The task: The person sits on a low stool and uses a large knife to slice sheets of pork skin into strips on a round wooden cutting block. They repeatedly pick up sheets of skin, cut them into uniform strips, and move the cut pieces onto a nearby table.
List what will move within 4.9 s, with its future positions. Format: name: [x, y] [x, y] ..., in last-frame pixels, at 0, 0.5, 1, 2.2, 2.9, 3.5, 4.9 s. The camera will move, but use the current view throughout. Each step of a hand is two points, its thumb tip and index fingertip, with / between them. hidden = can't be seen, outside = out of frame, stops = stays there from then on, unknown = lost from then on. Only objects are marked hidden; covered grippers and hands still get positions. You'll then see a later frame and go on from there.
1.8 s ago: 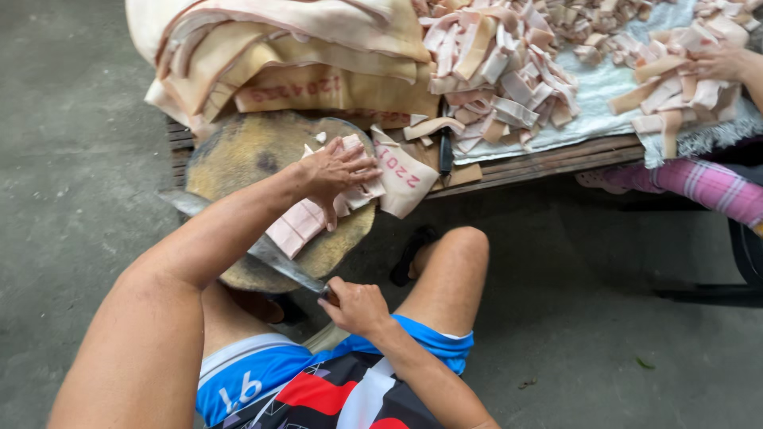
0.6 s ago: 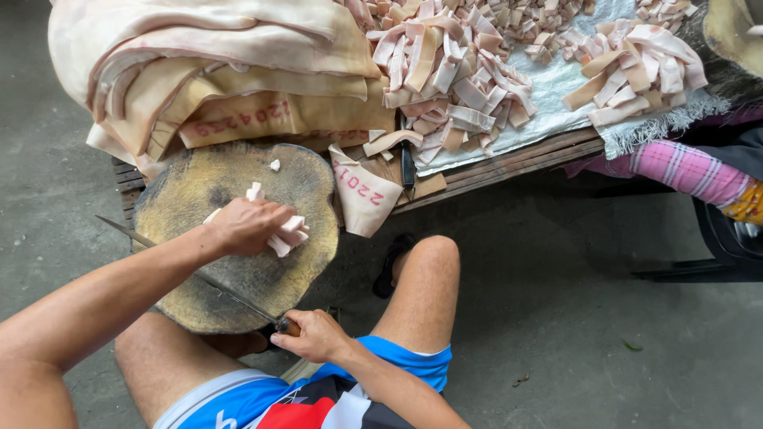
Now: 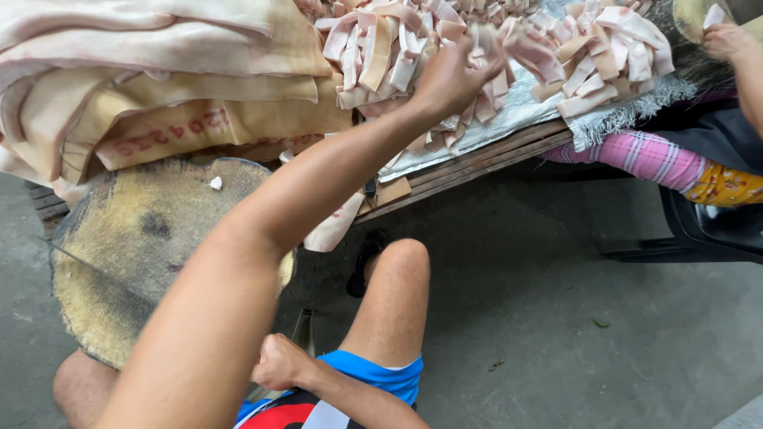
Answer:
large knife: [119, 286] [113, 280] [281, 284] [231, 180] [232, 250] [229, 250] [185, 275]
small stamped pork skin piece: [334, 224] [301, 201] [107, 361] [110, 338] [106, 353] [104, 349] [94, 377]
left hand: [507, 64]/[490, 58] [353, 217]/[363, 195] [137, 285]/[125, 246] [122, 305]/[112, 288] [130, 302]/[120, 287] [134, 303]/[127, 288] [155, 297]/[143, 279]
right hand: [238, 370]/[246, 369] [223, 364]/[233, 364] [297, 333]/[296, 336] [289, 371]/[272, 361] [281, 333]/[280, 296] [288, 338]/[285, 304] [258, 352]/[249, 318]

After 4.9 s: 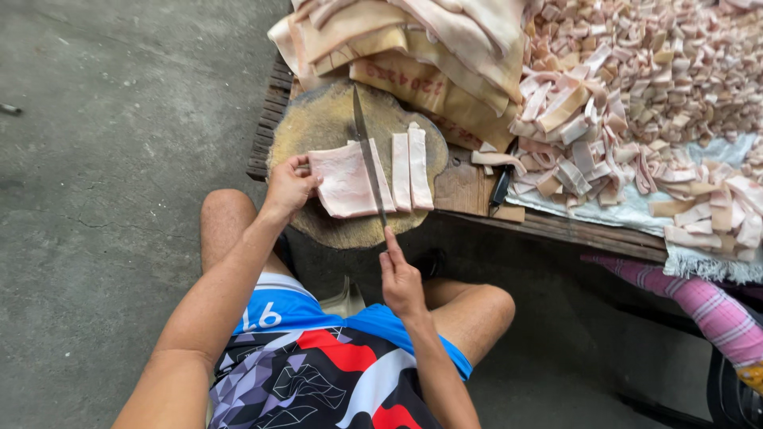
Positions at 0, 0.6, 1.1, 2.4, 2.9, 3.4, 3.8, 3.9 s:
large knife: [370, 164] [372, 178] [357, 160] [592, 184] [351, 174] [361, 184] [358, 154] [391, 172]
small stamped pork skin piece: [352, 179] [352, 185] [342, 174] [420, 163] stops
left hand: [322, 172]/[318, 155] [322, 171]/[321, 155] [326, 183]/[323, 173] [308, 182]/[309, 182] [332, 179]/[325, 169] [350, 168]/[347, 160] [382, 199]/[383, 195] [386, 170]/[392, 166]
right hand: [383, 252]/[391, 223] [384, 260]/[390, 231] [374, 261]/[381, 232] [455, 313]/[455, 281] [371, 257]/[377, 228] [383, 281]/[390, 249] [379, 254]/[383, 227] [402, 262]/[409, 233]

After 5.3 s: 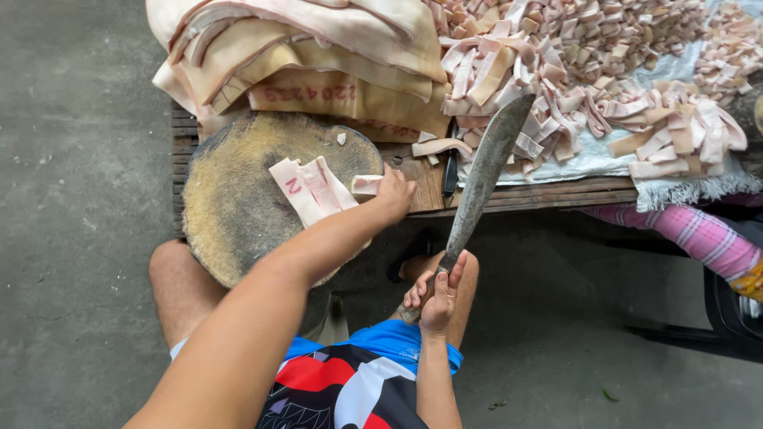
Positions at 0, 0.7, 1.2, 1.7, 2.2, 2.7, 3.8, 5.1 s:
large knife: [480, 185] [467, 195] [443, 202] [548, 193] [455, 126] [421, 182] [488, 208] [559, 214]
small stamped pork skin piece: [315, 191] [340, 204] [362, 198] [556, 18] hidden hidden hidden hidden
long pork skin sheet: [316, 17] [316, 17] [316, 17] [316, 17] [316, 17] outside [343, 204] [568, 97]
left hand: [403, 206]/[410, 181] [305, 241]/[387, 217] [353, 207]/[371, 194] [577, 62]/[550, 79] [272, 9]/outside outside [304, 120]/[315, 115] outside
right hand: [444, 274]/[462, 251] [446, 281]/[462, 256] [439, 288]/[452, 260] [502, 283]/[524, 261] [450, 222]/[465, 192] [425, 267]/[439, 236] [468, 301]/[484, 271] [514, 305]/[535, 279]

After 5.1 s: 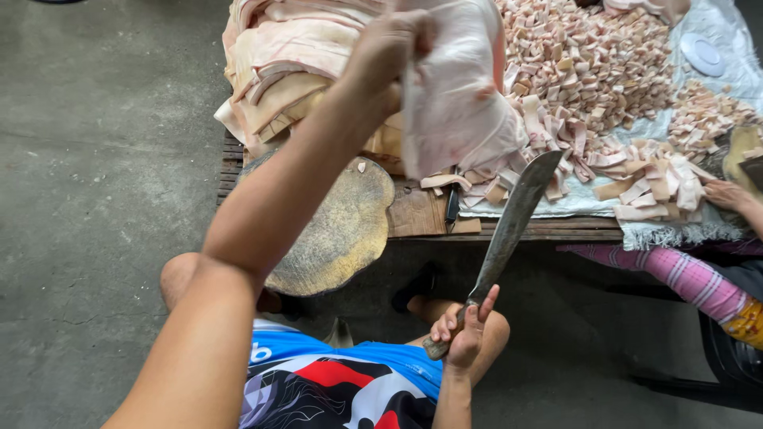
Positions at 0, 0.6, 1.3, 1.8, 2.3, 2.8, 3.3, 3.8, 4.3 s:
large knife: [510, 226] [319, 205] [346, 216] [326, 199] [391, 162] [329, 198] [299, 201] [302, 210] [330, 191]
long pork skin sheet: [455, 95] [294, 227] [287, 231] [277, 234] [256, 233] [239, 238] [253, 236] [253, 236] [262, 240]
left hand: [435, 38]/[434, 17] [225, 228]/[229, 217] [226, 219]/[231, 210] [231, 222]/[236, 214] [223, 221]/[228, 212] [222, 219]/[224, 210] [238, 216]/[243, 207] [239, 217]/[245, 209] [257, 217]/[259, 209]
right hand: [475, 308]/[494, 285] [339, 299]/[344, 271] [337, 298]/[347, 270] [341, 294]/[347, 264] [360, 308]/[375, 276] [341, 282]/[347, 255] [319, 292]/[324, 260] [318, 301]/[322, 274] [341, 287]/[349, 258]

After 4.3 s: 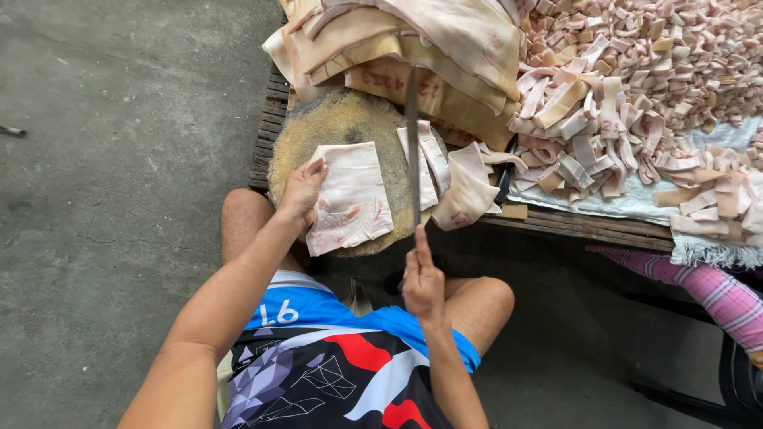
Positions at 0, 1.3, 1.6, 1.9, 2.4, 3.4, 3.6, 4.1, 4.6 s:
large knife: [414, 155] [369, 168] [412, 168] [381, 158] [531, 144] [370, 148] [571, 158] [376, 163] [368, 167]
long pork skin sheet: [348, 197] [322, 178] [342, 198] [339, 187] [340, 189] [339, 190] stops
left hand: [327, 168]/[328, 160] [305, 155]/[313, 151] [358, 184]/[339, 172] [299, 189]/[282, 173] [296, 179]/[294, 172] [303, 180]/[303, 174] [301, 179]/[300, 172] [305, 174]/[304, 168] [308, 178]/[306, 168]
right hand: [409, 255]/[421, 228] [401, 257]/[404, 230] [422, 244]/[429, 216] [395, 260]/[405, 230] [442, 297]/[475, 281] [392, 273]/[401, 239] [454, 315]/[441, 297] [389, 244]/[401, 215] [426, 229]/[452, 202]

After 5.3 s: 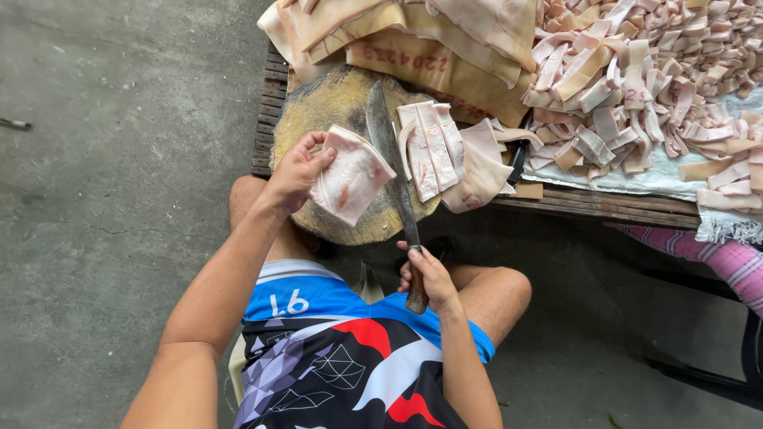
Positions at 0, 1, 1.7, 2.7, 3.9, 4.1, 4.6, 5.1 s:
large knife: [393, 173] [512, 130] [351, 158] [359, 162] [351, 156] [366, 147] [393, 115] [362, 147]
long pork skin sheet: [351, 175] [345, 179] [340, 181] [344, 177] [344, 177] [344, 177] [340, 185] [325, 170]
left hand: [333, 151]/[336, 142] [321, 184]/[322, 177] [325, 181]/[324, 178] [323, 174]/[325, 177] [330, 184]/[330, 188] [328, 176]/[320, 172] [338, 173]/[328, 169] [321, 166]/[320, 163]
right hand: [413, 251]/[401, 244] [427, 298]/[427, 277] [375, 264]/[382, 233] [382, 262]/[387, 230] [376, 265]/[381, 235] [386, 263]/[393, 231] [404, 258]/[419, 223] [380, 258]/[383, 229]

